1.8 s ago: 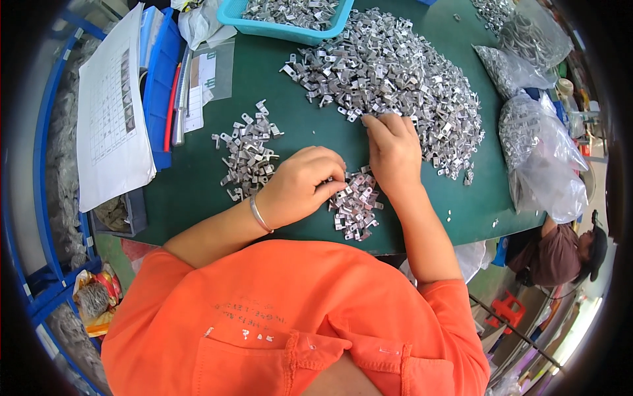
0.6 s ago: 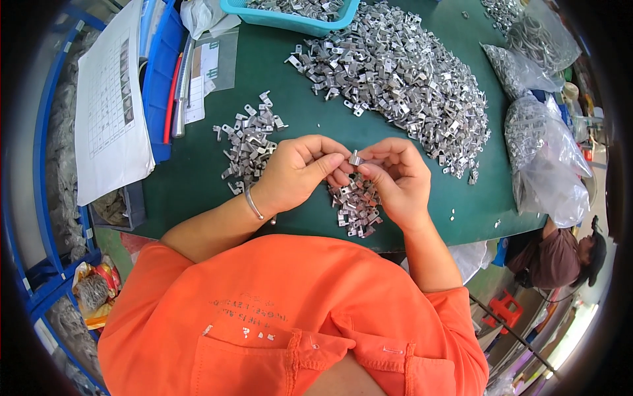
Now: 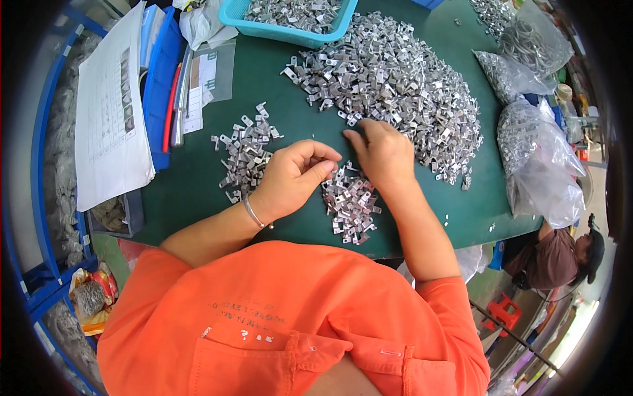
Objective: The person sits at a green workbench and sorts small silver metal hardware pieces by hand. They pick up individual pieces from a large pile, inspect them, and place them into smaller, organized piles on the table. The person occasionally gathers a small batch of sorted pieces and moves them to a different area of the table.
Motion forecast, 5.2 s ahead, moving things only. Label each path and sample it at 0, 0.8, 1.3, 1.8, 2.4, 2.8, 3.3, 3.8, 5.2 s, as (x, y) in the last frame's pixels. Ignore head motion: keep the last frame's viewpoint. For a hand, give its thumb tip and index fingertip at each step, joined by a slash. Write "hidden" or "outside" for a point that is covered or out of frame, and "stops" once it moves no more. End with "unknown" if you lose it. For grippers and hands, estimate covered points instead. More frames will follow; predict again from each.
small silver metal bracket: hidden (357, 135) (335, 160) (263, 106) hidden hidden hidden hidden hidden
small silver metal bracket: hidden (343, 118) (343, 118) (347, 134) (342, 159) hidden hidden hidden hidden
small silver metal bracket: hidden hidden hidden hidden hidden hidden (376, 119) (361, 158) hidden
left hand: (330, 164)/(337, 158) (329, 162)/(335, 154) (321, 158)/(324, 147) (268, 128)/(268, 120) (332, 165)/(334, 150) (288, 25)/(293, 22) (339, 140)/(343, 120) (347, 152)/(356, 150) (358, 181)/(358, 154)
right hand: (352, 130)/(365, 134) (364, 139)/(364, 142) (351, 163)/(351, 155) (355, 139)/(356, 135) (345, 173)/(351, 168) (397, 144)/(400, 140) (381, 123)/(382, 118) (370, 163)/(365, 156) (326, 211)/(360, 166)

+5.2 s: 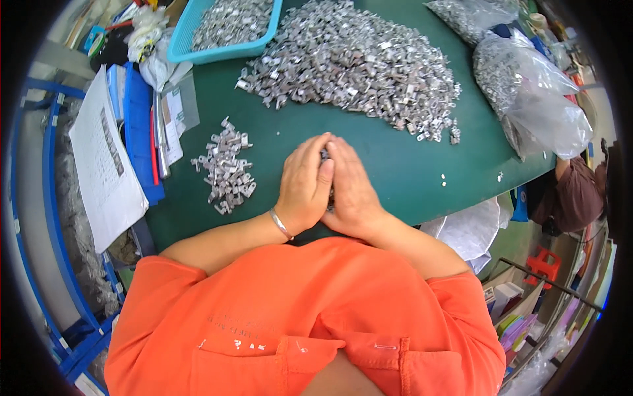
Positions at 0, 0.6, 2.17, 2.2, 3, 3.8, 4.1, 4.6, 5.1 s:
small batch of silver metal brackets: (327, 183) (358, 161) hidden hidden hidden hidden hidden hidden hidden
large heap of silver metal brackets: (351, 61) (351, 61) (351, 61) (351, 61) (351, 61) (363, 58) (364, 60) (381, 96) (381, 96)
a few silver metal brackets: hidden (337, 223) hidden hidden (476, 230) hidden hidden hidden hidden
left hand: (330, 163)/(325, 138) (334, 123)/(350, 116) (353, 191)/(362, 174) (352, 186)/(359, 173) (289, 105)/(291, 101) (288, 77)/(285, 70) (371, 115)/(363, 84) (293, 65)/(268, 59) (346, 141)/(342, 110)
right hand: (314, 202)/(329, 149) (353, 151)/(357, 123) (489, 205)/(497, 201) (486, 200)/(493, 193) (486, 220)/(481, 215) (306, 108)/(301, 73) (361, 162)/(361, 126) (403, 193)/(413, 182) (403, 193)/(407, 191)

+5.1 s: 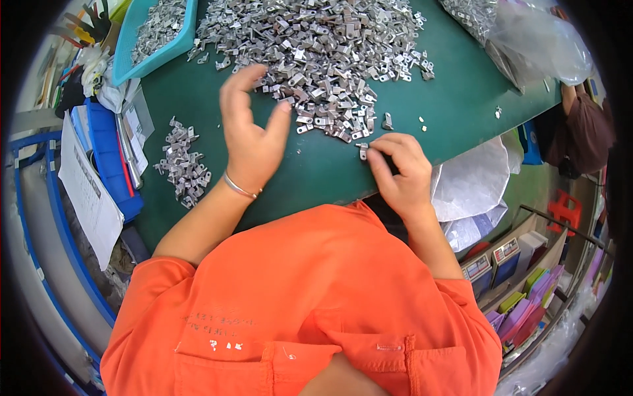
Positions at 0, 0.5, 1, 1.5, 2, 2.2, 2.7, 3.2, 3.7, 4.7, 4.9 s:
small silver metal bracket: (388, 122) (388, 122) (389, 115) (360, 155) (255, 141) hidden hidden hidden hidden hidden hidden
small silver metal bracket: hidden hidden (361, 155) (361, 155) (361, 155) (354, 155) (349, 176) (311, 175) (310, 184) stops
small silver metal bracket: hidden hidden hidden hidden hidden hidden hidden hidden (338, 152) (306, 176) (304, 177)
small silver metal bracket: hidden hidden hidden hidden hidden hidden hidden hidden hidden (361, 125) (351, 140)
left hand: (287, 104)/(271, 73) (356, 153)/(362, 130) (175, 27)/(157, 22) (351, 147)/(361, 144) (237, 146)/(241, 143) (173, 152)/(174, 145) (335, 187)/(340, 163) (302, 190)/(306, 187) (312, 166)/(316, 151) (297, 182)/(301, 177) (304, 166)/(306, 152)
right hand: (375, 148)/(378, 145) (369, 149)/(370, 145) (399, 120)/(396, 107) (370, 159)/(369, 149) (379, 160)/(382, 153) (363, 162)/(369, 155) (353, 183)/(368, 189) (347, 158)/(351, 151) (358, 153)/(360, 147) (363, 136)/(369, 124) (353, 152)/(359, 143)

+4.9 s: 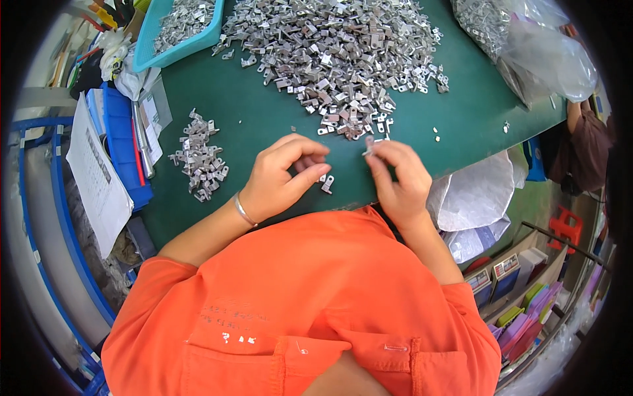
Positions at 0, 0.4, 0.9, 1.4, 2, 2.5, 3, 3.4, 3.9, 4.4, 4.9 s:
small silver metal bracket: (370, 146) (349, 165) (242, 130) hidden hidden hidden hidden hidden hidden hidden hidden
small silver metal bracket: hidden hidden hidden (326, 130) (311, 130) (318, 173) (311, 170) (311, 170) (311, 170) (311, 170) hidden
small silver metal bracket: hidden hidden hidden hidden hidden (354, 130) (192, 113) hidden hidden hidden hidden
small silver metal bracket: hidden hidden hidden hidden hidden hidden (324, 85) (328, 84) (317, 154) (304, 180) hidden
small silver metal bracket: hidden hidden hidden hidden hidden hidden hidden hidden hidden (339, 107) (328, 155)
left hand: (323, 167)/(325, 154) (338, 162)/(342, 159) (235, 144)/(233, 141) (249, 132)/(245, 121) (300, 139)/(302, 126) (317, 174)/(322, 162) (198, 127)/(196, 122) (225, 121)/(223, 114) (310, 156)/(311, 152) (308, 162)/(309, 150) (324, 163)/(328, 153)
right hand: (370, 157)/(377, 149) (353, 172)/(365, 152) (354, 137)/(353, 129) (353, 117)/(355, 105) (358, 97)/(363, 90) (363, 128)/(356, 129) (339, 90)/(335, 81) (335, 90)/(334, 80) (342, 142)/(335, 135) (352, 112)/(351, 101) (365, 146)/(359, 141)

